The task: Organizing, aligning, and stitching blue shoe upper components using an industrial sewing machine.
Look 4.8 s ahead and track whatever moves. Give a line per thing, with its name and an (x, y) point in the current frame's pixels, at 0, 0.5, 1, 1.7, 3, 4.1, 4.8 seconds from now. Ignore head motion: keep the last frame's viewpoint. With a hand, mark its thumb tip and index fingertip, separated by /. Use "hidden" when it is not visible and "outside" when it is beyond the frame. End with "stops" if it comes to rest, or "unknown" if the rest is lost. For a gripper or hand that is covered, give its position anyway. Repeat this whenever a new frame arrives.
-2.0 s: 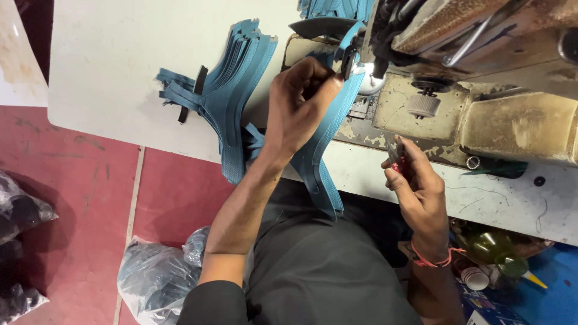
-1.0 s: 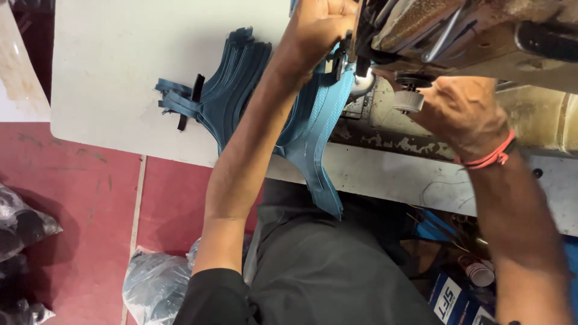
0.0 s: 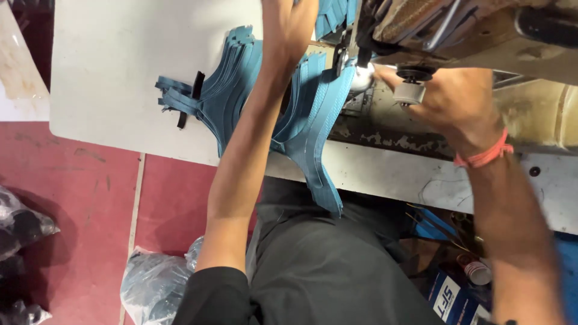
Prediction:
red thread snips: hidden (329, 189) (342, 206) (370, 189) (339, 150) hidden hidden
blue Y-shaped shoe upper: (309, 146) (301, 150) (312, 140) (326, 116) (315, 59) (318, 68) (322, 63)
left hand: (319, 12)/(318, 29) (324, 96)/(318, 86) (323, 94)/(319, 76) (323, 109)/(313, 72) (323, 72)/(334, 25) (318, 92)/(309, 72) (321, 90)/(312, 67)
right hand: (390, 82)/(379, 68) (319, 180)/(323, 145) (329, 196)/(334, 159) (349, 178)/(353, 146) (321, 138)/(334, 96) unknown

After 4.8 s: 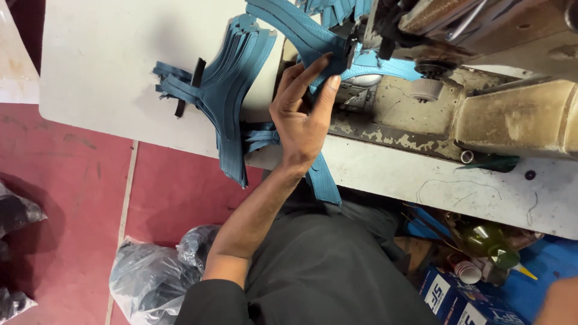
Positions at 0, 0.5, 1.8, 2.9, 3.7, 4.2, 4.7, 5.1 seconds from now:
red thread snips: hidden hidden (392, 161) (374, 160) (426, 154) (353, 144) (354, 126) (386, 119)
blue Y-shaped shoe upper: (336, 56) (338, 60) (342, 69) (346, 29) (347, 18) stops
blue Y-shaped shoe upper: (320, 176) (320, 176) (320, 176) (320, 176) (305, 116) (319, 160) (305, 158) (308, 148)
left hand: (333, 83)/(326, 59) (323, 64)/(313, 39) (335, 94)/(326, 76) (330, 72)/(331, 50) (311, 103)/(285, 94) (331, 104)/(330, 102) (330, 78)/(317, 87) (328, 68)/(321, 73)

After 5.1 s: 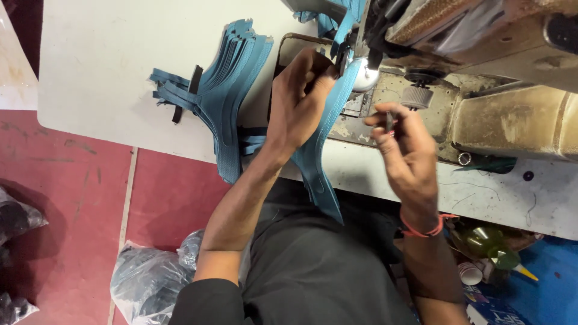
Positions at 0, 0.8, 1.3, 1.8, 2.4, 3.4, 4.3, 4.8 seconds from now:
red thread snips: (390, 125) hidden hidden hidden (362, 162) (372, 192) (363, 174) (350, 157)
blue Y-shaped shoe upper: (312, 153) (310, 140) (310, 140) (310, 140) (305, 145) (333, 125) (333, 98) (328, 69)
left hand: (332, 74)/(325, 78) (380, 1)/outside (376, 3)/(381, 7) outside/(339, 13) (334, 90)/(331, 74) (339, 109)/(327, 68) (333, 113)/(329, 48) (330, 90)/(343, 30)
right hand: (377, 131)/(378, 112) (404, 59)/(412, 37) (421, 68)/(414, 64) (423, 71)/(410, 57) (340, 148)/(349, 122) (353, 183)/(356, 150) (341, 166)/(352, 125) (328, 146)/(348, 101)

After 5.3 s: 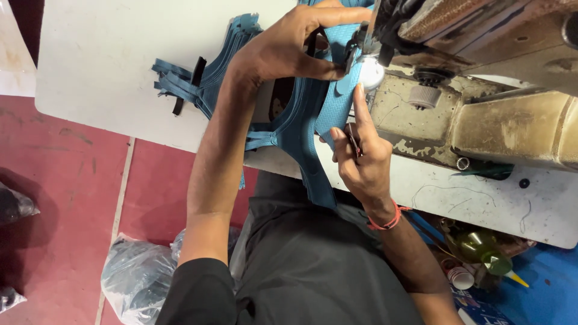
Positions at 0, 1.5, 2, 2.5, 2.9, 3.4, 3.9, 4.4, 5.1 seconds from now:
red thread snips: (354, 143) hidden hidden hidden (394, 127) (417, 150) (397, 176) (370, 169) (365, 170)
blue Y-shaped shoe upper: (341, 52) (342, 62) (347, 60) (348, 96) (353, 96) (357, 80) (356, 68) (359, 49) (365, 18)
left hand: (342, 75)/(370, 15) (339, 85)/(329, 64) (347, 79)/(340, 58) (338, 86)/(345, 76) (344, 99)/(336, 85) (342, 95)/(332, 87) (348, 97)/(340, 76) (347, 96)/(339, 73) (340, 74)/(346, 42)

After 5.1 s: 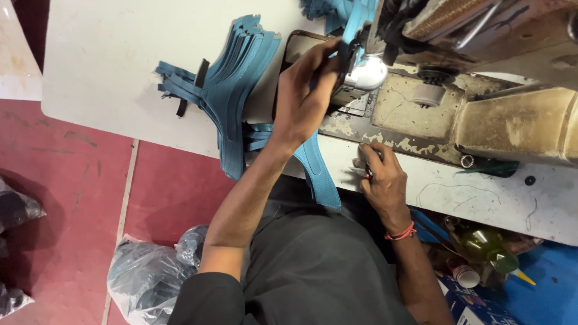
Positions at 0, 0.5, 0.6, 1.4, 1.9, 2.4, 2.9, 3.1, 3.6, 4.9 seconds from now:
red thread snips: (364, 169) (364, 169) (365, 168) (369, 125) (380, 126) hidden hidden hidden (397, 143) (449, 159)
blue Y-shaped shoe upper: (359, 18) (355, 18) (355, 18) (355, 18) (355, 18) outside outside (362, 3) (303, 97) (406, 181)
blue Y-shaped shoe upper: (310, 155) (309, 153) (308, 151) (306, 155) (306, 149) (335, 154) stops
left hand: (334, 74)/(339, 42) (321, 98)/(300, 68) (313, 94)/(295, 68) (335, 84)/(325, 93) (333, 70)/(333, 74) (352, 7)/(333, 43) (385, 0)/(389, 5) outside/(364, 0) (320, 159)/(312, 139) (413, 190)/(428, 141)
right hand: (367, 175)/(363, 145) (367, 175)/(366, 146) (368, 176)/(366, 146) (343, 114)/(336, 128) (356, 113)/(353, 115) (413, 69)/(425, 54) (440, 84)/(427, 78) (439, 75)/(420, 67) (401, 146)/(403, 130) (488, 176)/(490, 174)

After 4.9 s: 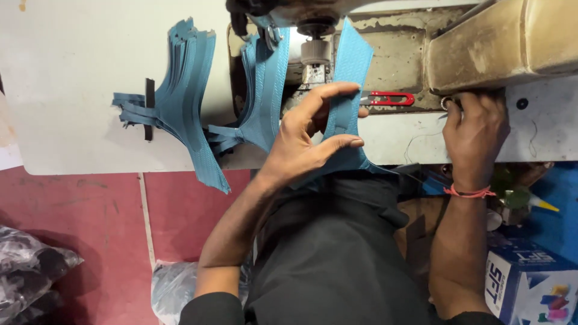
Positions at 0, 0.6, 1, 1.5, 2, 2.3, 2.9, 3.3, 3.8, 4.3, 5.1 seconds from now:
round studded metal buckle: (447, 103) (448, 104) (433, 104) (423, 104) (400, 93) (370, 113) (349, 115) (342, 115) (342, 113) (336, 113) (348, 114)
left hand: (352, 138)/(349, 83) (345, 133)/(355, 80) (340, 121)/(356, 104) (336, 119)/(339, 93) (333, 114)/(334, 91) (335, 123)/(341, 102) (337, 131)/(347, 112) (339, 125)/(336, 108) (345, 117)/(338, 111) (340, 116)/(334, 111) (355, 135)/(345, 114)
right hand: (451, 106)/(453, 103) (455, 110)/(459, 106) (442, 105)/(442, 100) (434, 96)/(439, 87) (409, 86)/(407, 80) (383, 102)/(380, 94) (357, 106)/(353, 97) (351, 107)/(352, 97) (354, 109)/(352, 97) (349, 115)/(347, 105) (359, 113)/(355, 102)

